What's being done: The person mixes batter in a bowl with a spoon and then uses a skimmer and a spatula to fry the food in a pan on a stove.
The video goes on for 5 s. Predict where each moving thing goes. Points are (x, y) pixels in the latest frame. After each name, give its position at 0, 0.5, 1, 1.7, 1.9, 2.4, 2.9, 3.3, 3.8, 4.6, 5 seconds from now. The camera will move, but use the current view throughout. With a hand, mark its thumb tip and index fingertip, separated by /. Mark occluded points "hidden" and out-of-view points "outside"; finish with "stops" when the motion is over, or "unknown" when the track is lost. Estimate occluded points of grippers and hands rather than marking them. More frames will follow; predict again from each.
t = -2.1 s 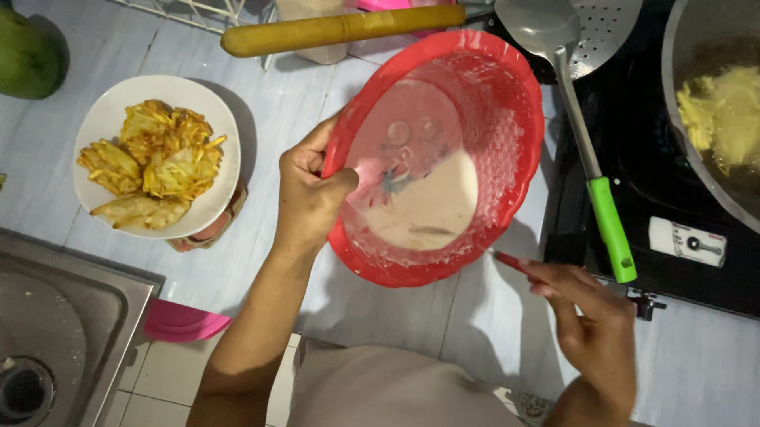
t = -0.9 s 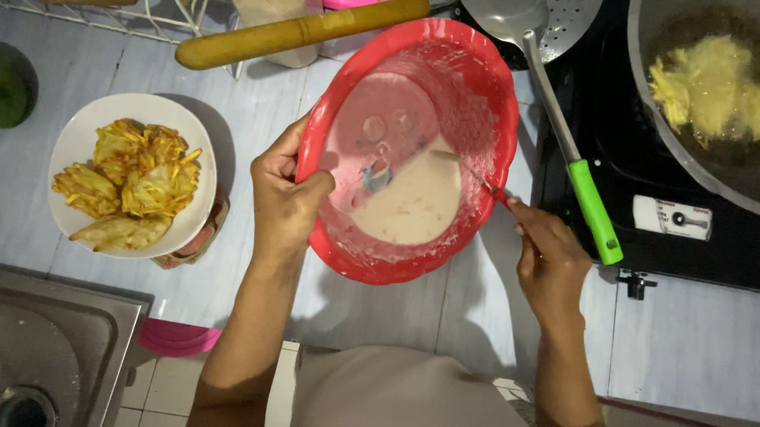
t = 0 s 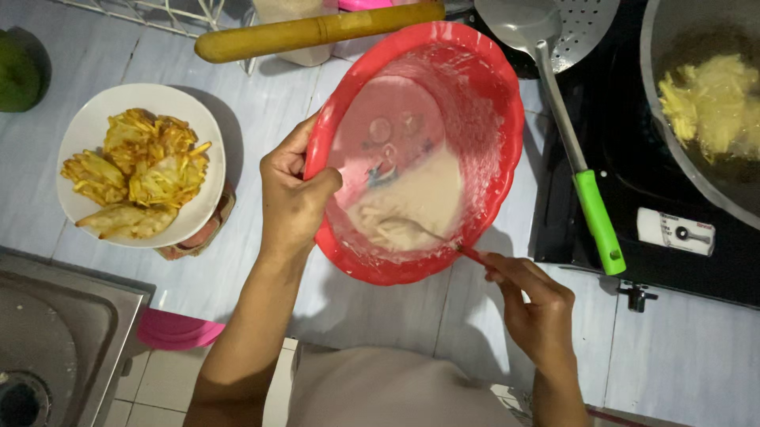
red-handled spoon: (442, 240) (464, 215) (460, 190) (482, 189) (481, 205) (466, 217) (451, 243) (435, 246) (421, 249) (476, 214) (464, 245)
right hand: (495, 273)/(489, 254) (516, 250)/(510, 232) (505, 227)/(497, 211) (525, 232)/(524, 214) (513, 242)/(513, 222) (515, 254)/(513, 236) (491, 269)/(490, 257) (485, 274)/(476, 257) (472, 283)/(465, 262) (511, 252)/(503, 232) (519, 273)/(512, 255)

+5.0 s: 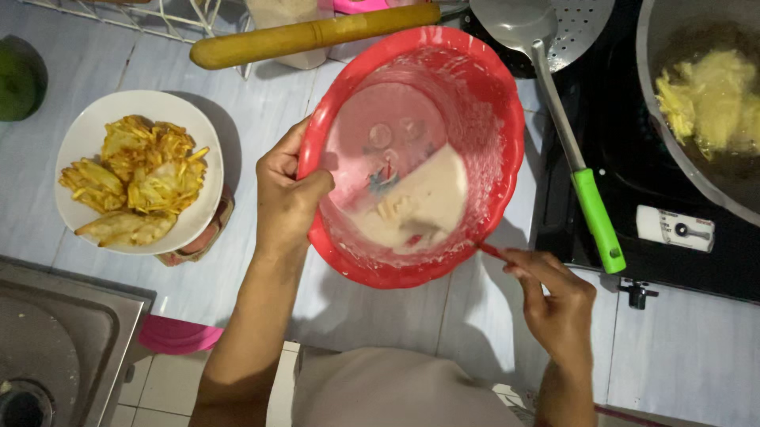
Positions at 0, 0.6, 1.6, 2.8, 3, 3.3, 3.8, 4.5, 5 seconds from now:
red plastic mixing bowl: (412, 157) (409, 169) (399, 203) (418, 195) stops
red-handled spoon: (462, 240) (495, 220) (469, 227) stops
wooden-handled metal skimmer: (429, 14) (429, 14) (429, 14) (429, 14) (429, 14) (429, 14) (373, 83) (400, 1) outside
green-handled metal spatula: (559, 115) (559, 115) (559, 115) (571, 119) (559, 158) (537, 135) (543, 137) (592, 162) (596, 170)
left hand: (328, 178)/(331, 112) (330, 172)/(331, 121) (332, 160)/(322, 119) (458, 247)/(449, 249) (449, 243)/(455, 243) (449, 225)/(446, 221) (299, 155)/(286, 137) (327, 106)/(310, 85) (337, 93)/(324, 55)
right hand: (517, 266)/(509, 248) (527, 262)/(524, 237) (524, 249)/(541, 240) (592, 237)/(615, 218) (586, 267)/(600, 248) (570, 279)/(568, 260) (571, 276)/(563, 259) (592, 312)/(608, 289) (588, 275)/(603, 252)

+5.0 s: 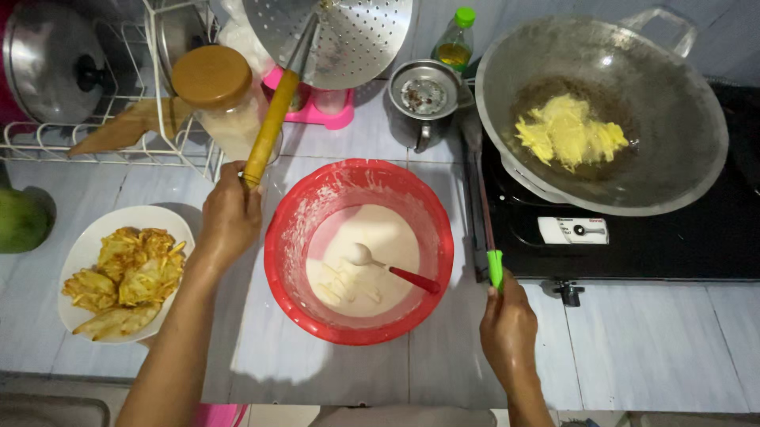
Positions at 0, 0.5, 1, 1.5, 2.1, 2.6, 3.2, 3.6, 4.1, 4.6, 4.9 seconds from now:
wooden-handled metal skimmer: (291, 77) (280, 80) (349, 44) (522, 50) (551, 58) (564, 61) (602, 60) (593, 70) (573, 68) (562, 71) (551, 50)
green-handled metal spatula: (483, 202) (450, 182) (654, 181) outside outside outside outside outside outside outside outside
pale yellow battered fritter: (607, 139) (607, 139) (607, 139) (607, 139) (607, 139) (631, 121) (652, 120) (642, 109) (657, 104) (682, 111) (664, 116)
left hand: (258, 187)/(244, 165) (269, 203)/(253, 177) (307, 203)/(300, 167) (434, 169)/(453, 124) (468, 157)/(501, 117) (480, 160)/(516, 120) (520, 160)/(563, 114) (535, 152)/(578, 107) (504, 157)/(536, 117) (492, 164)/(529, 119) (479, 161)/(516, 104)
right hand: (494, 288)/(501, 265) (473, 272)/(478, 249) (643, 326)/(638, 300) outside outside outside outside outside outside outside outside

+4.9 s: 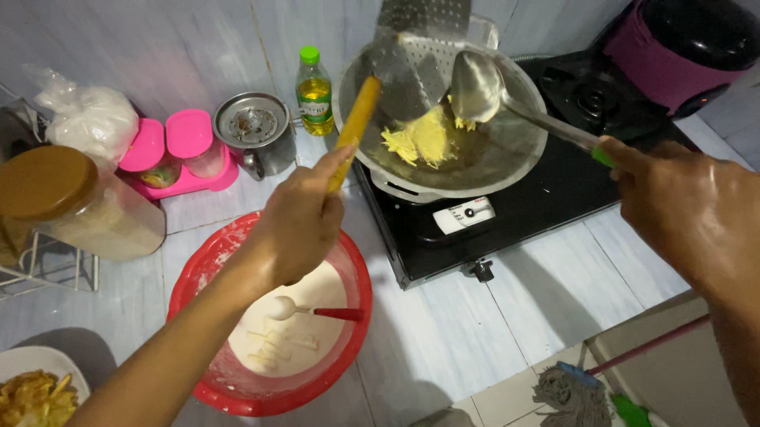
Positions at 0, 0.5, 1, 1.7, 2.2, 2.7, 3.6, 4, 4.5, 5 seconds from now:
wooden-handled metal skimmer: (370, 85) (351, 84) (352, 91) (348, 85) (352, 80) (371, 73) (357, 81) (345, 99) (354, 112) (349, 109)
green-handled metal spatula: (540, 120) (544, 121) (532, 112) (529, 97) (527, 108) (529, 91) (551, 107) (555, 124) (544, 151) (540, 153)
pale yellow battered fritter: (430, 135) (430, 135) (430, 135) (426, 114) (425, 113) (429, 107) (441, 122) (427, 133) (427, 133) (422, 130)
left hand: (333, 198)/(347, 141) (321, 197)/(328, 145) (322, 197)/(331, 144) (325, 196)/(332, 144) (337, 189)/(338, 134) (350, 187)/(356, 135) (336, 196)/(345, 147) (322, 218)/(327, 168) (326, 227)/(333, 176) (327, 228)/(330, 172)
right hand: (628, 172)/(615, 143) (624, 168)/(607, 141) (622, 144)/(602, 126) (617, 132)/(608, 112) (593, 142)/(595, 125) (619, 138)/(619, 115) (626, 147)/(618, 127) (621, 171)/(615, 150) (621, 179)/(613, 162) (625, 190)/(615, 170)

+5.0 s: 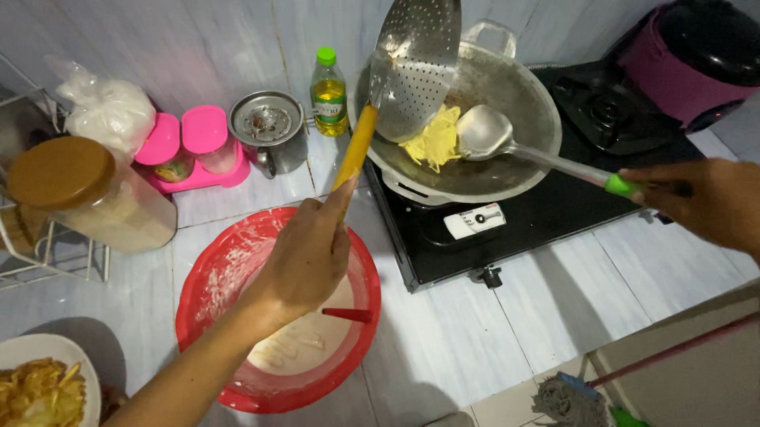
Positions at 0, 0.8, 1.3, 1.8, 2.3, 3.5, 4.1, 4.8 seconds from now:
wooden-handled metal skimmer: (369, 113) (376, 113) (372, 112) (367, 97) (373, 106) (371, 95) (361, 61) (374, 74)
green-handled metal spatula: (553, 163) (533, 154) (551, 142) (551, 147) (540, 134) (544, 112) (538, 92) (528, 116)
pale yellow battered fritter: (441, 136) (440, 137) (440, 138) (443, 135) (442, 134) (431, 91) (422, 95) (448, 111)
left hand: (342, 229)/(348, 174) (348, 237)/(350, 180) (342, 237)/(349, 177) (344, 222)/(347, 161) (353, 222)/(355, 164) (348, 197)/(362, 144) (344, 194)/(346, 137) (355, 197)/(357, 142)
right hand: (638, 203)/(629, 183) (626, 206)/(614, 178) (642, 195)/(632, 173) (634, 188)/(624, 165) (620, 175)/(608, 171) (626, 138)/(619, 123) (625, 132)/(620, 114) (602, 158)/(592, 139)

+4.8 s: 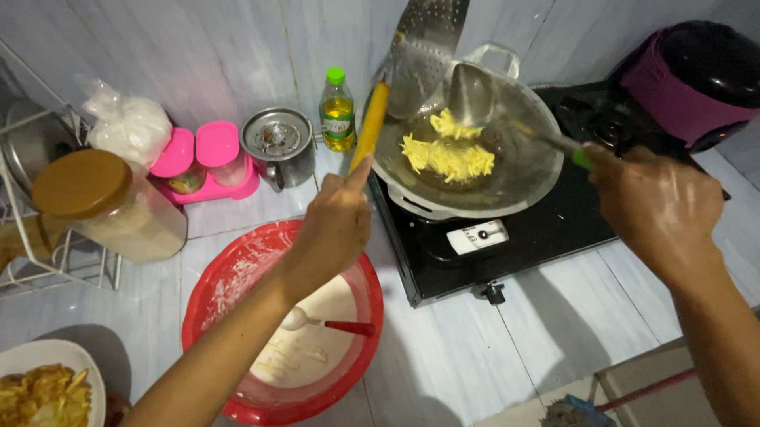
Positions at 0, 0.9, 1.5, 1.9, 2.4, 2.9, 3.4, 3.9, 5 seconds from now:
wooden-handled metal skimmer: (381, 89) (390, 103) (359, 115) (359, 114) (356, 114) (354, 100) (348, 85) (355, 106) (358, 107)
green-handled metal spatula: (531, 130) (562, 155) (532, 172) (548, 172) (508, 163) (514, 148) (488, 138) (492, 149) (497, 145)
pale yellow battered fritter: (452, 125) (449, 133) (450, 128) (451, 125) (450, 138) (449, 155) stops
pale yellow battered fritter: (419, 153) (419, 153) (419, 153) (419, 153) (419, 153) (408, 126) (410, 137) (408, 139) (417, 146)
left hand: (362, 206)/(364, 153) (361, 216)/(368, 164) (331, 232)/(336, 178) (331, 230)/(334, 178) (329, 231)/(335, 176) (329, 224)/(333, 167) (329, 221)/(333, 154) (329, 232)/(335, 178) (333, 227)/(338, 176)
right hand: (604, 171)/(594, 153) (653, 204)/(648, 181) (612, 218)/(605, 194) (627, 230)/(627, 207) (577, 211)/(570, 187) (593, 213)/(596, 187) (554, 189)/(553, 169) (558, 201)/(550, 181) (585, 204)/(577, 184)

